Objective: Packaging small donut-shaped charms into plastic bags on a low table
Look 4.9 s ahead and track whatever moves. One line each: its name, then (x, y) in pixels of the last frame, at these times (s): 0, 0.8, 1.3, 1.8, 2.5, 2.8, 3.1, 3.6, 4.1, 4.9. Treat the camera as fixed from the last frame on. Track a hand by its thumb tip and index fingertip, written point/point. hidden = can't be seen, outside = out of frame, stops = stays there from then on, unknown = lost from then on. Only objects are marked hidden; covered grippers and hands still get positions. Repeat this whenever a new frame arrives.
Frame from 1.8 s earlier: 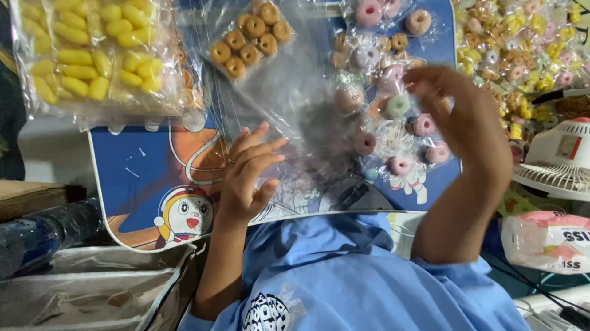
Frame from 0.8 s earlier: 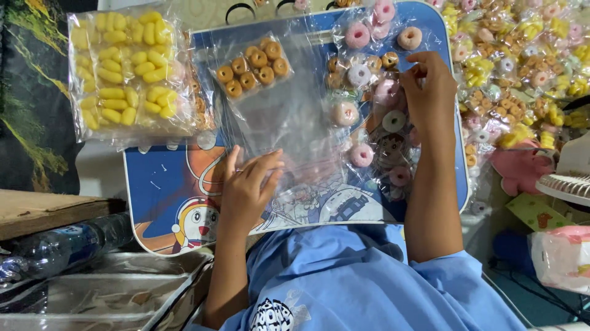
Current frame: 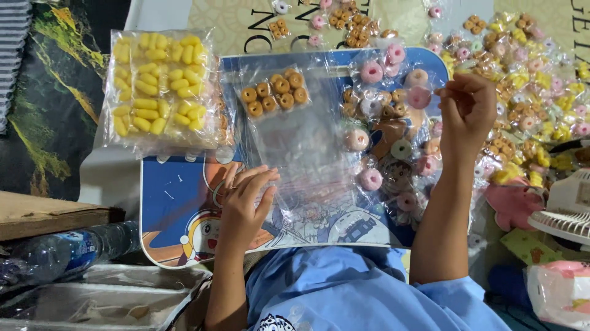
small packet of four brown donut charms: (394, 104) (394, 104) (394, 104) (392, 100) (404, 98) (408, 88) (336, 128) (299, 113) (294, 111) (303, 114)
wrapped pink donut charm: (419, 97) (385, 118) (417, 129) hidden hidden hidden (411, 124) stops
wrapped peach donut charm: (357, 140) (357, 140) (357, 140) (357, 140) (357, 140) (357, 140) (357, 140) (357, 140) (358, 134) (373, 123)
wrapped pale lavender donut charm: (371, 107) (371, 107) (371, 107) (371, 107) (371, 107) (371, 107) (371, 107) (371, 107) (367, 101) (383, 99)
left hand: (275, 187)/(276, 175) (306, 134)/(299, 106) (308, 135)/(310, 120) (316, 138)/(320, 125) (317, 138)/(321, 122) (317, 137)/(325, 125) (310, 135)/(322, 113) (292, 125)/(290, 103) (286, 123)/(283, 102) (293, 126)/(290, 105)
right hand: (448, 93)/(456, 79) (413, 99)/(428, 83) (413, 114)/(418, 107) (389, 111)/(410, 104) (410, 99)/(416, 95) (408, 92)/(416, 84) (341, 144)/(345, 139) (362, 146)/(346, 115) (366, 148)/(351, 121) (372, 110)/(372, 93)

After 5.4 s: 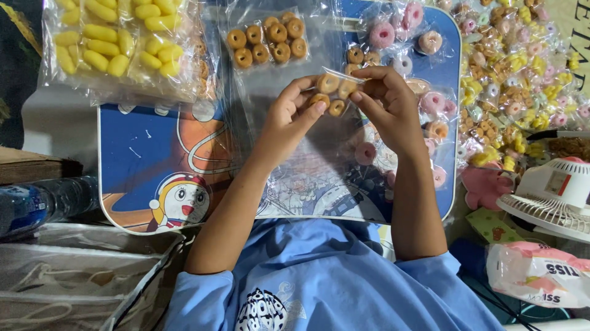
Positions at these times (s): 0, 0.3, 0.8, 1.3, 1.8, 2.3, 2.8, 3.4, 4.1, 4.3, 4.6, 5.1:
small packet of four brown donut charms: (333, 94) (332, 96) (329, 91) (331, 89) (334, 90) (336, 92) (320, 99) (314, 93) (326, 94) (323, 92) (328, 88) (327, 86)
left hand: (325, 102)/(325, 79) (318, 95)/(319, 81) (311, 90)/(312, 79) (309, 89)/(308, 88) (313, 90)/(311, 89) (315, 92)/(313, 92) (325, 101)/(316, 92) (314, 91)/(304, 86) (322, 99)/(312, 91) (319, 97)/(310, 89) (319, 96)/(309, 82) (317, 95)/(308, 80)
right hand: (354, 95)/(357, 73) (349, 95)/(358, 73) (350, 93)/(357, 70) (354, 89)/(359, 67) (357, 87)/(367, 67) (347, 93)/(357, 68) (332, 108)/(341, 78) (336, 104)/(346, 74) (354, 91)/(362, 69) (339, 101)/(349, 71) (349, 92)/(358, 68) (338, 106)/(348, 75)

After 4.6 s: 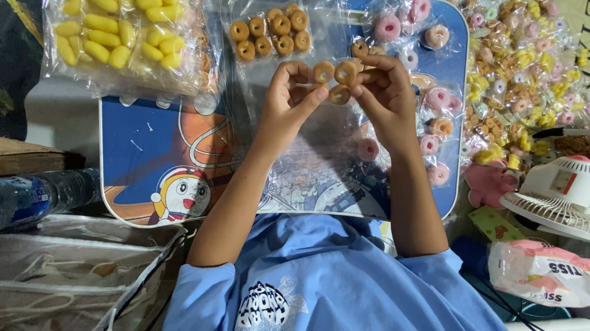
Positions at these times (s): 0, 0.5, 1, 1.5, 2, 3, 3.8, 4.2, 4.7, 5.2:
small packet of four brown donut charms: (332, 82) (331, 80) (328, 74) (327, 75) (338, 86) (341, 82) (343, 69) (347, 71) (348, 75) (349, 81)
left hand: (323, 91)/(313, 76) (321, 89)/(311, 74) (319, 89)/(307, 72) (313, 83)/(304, 68) (325, 92)/(320, 80) (326, 93)/(323, 81) (327, 93)/(319, 73) (330, 95)/(324, 76) (330, 95)/(324, 76) (327, 94)/(328, 79)
right hand: (354, 87)/(363, 62) (342, 101)/(353, 69) (345, 97)/(353, 71) (346, 96)/(356, 71) (351, 91)/(358, 73) (351, 90)/(366, 59) (345, 95)/(359, 63) (343, 95)/(356, 65) (344, 99)/(355, 69) (372, 78)/(372, 58)

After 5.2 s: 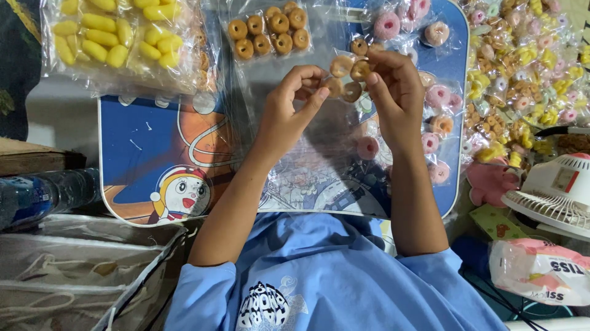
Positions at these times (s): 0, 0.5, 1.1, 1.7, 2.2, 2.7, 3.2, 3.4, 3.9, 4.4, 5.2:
small packet of four brown donut charms: (348, 78) (348, 80) (348, 78) (348, 74) (342, 77) (339, 69) (351, 65) (370, 58) (393, 48) (326, 178) (309, 142)
large clear plastic bag with brown donut charms: (289, 91) (289, 91) (289, 91) (289, 91) (289, 91) (289, 91) (289, 91) (289, 91) (279, 92) (274, 90) (273, 86)
left hand: (326, 92)/(326, 77) (325, 90)/(326, 78) (327, 91)/(324, 81) (324, 89)/(320, 83) (326, 91)/(321, 80) (324, 88)/(318, 79) (329, 97)/(319, 71) (318, 95)/(308, 68) (293, 159)/(299, 142) (292, 149)/(288, 145) (294, 148)/(292, 147)
right hand: (371, 75)/(370, 55) (369, 73)/(375, 65) (377, 68)/(374, 68) (356, 84)/(363, 69) (346, 94)/(357, 64) (347, 92)/(357, 65) (357, 82)/(366, 55) (382, 71)/(390, 47) (403, 63)/(417, 34) (342, 184)/(333, 151) (306, 192)/(291, 161)

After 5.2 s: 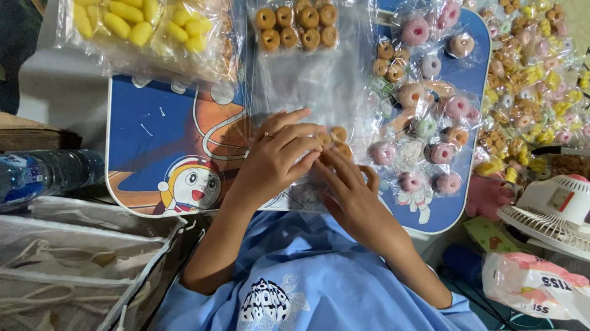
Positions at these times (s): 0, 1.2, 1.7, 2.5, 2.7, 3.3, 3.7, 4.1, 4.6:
small packet of four brown donut charms: (333, 145) (352, 70) (354, 73) (351, 71) (351, 71) (350, 71) (350, 70) (350, 68) (345, 69)
right hand: (324, 195)/(314, 163) (314, 116)/(325, 84) (314, 119)/(329, 88) (303, 109)/(311, 73) (286, 99)/(317, 60) (290, 86)/(318, 53) (286, 85)/(317, 47) (283, 80)/(313, 39) (311, 94)/(315, 69)

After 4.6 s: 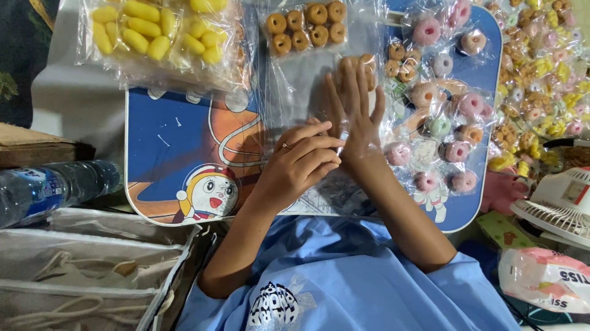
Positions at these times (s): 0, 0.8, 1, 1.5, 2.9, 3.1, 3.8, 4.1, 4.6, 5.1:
small packet of four brown donut charms: (360, 72) (362, 69) (362, 68) (369, 65) (366, 53) (367, 52) (368, 48) (365, 47) (367, 44) (366, 40)
left hand: (339, 161)/(336, 158) (341, 162)/(338, 159) (341, 162)/(339, 159) (342, 161)/(339, 160) (350, 24)/outside (349, 23)/outside (349, 23)/(354, 2) stops
right hand: (324, 97)/(329, 73) (325, 116)/(338, 85) (325, 117)/(336, 91) (333, 93)/(354, 73) (297, 97)/(327, 52) (299, 87)/(337, 42) (310, 84)/(338, 43) (303, 94)/(345, 50) (311, 80)/(355, 39) (311, 74)/(350, 35)

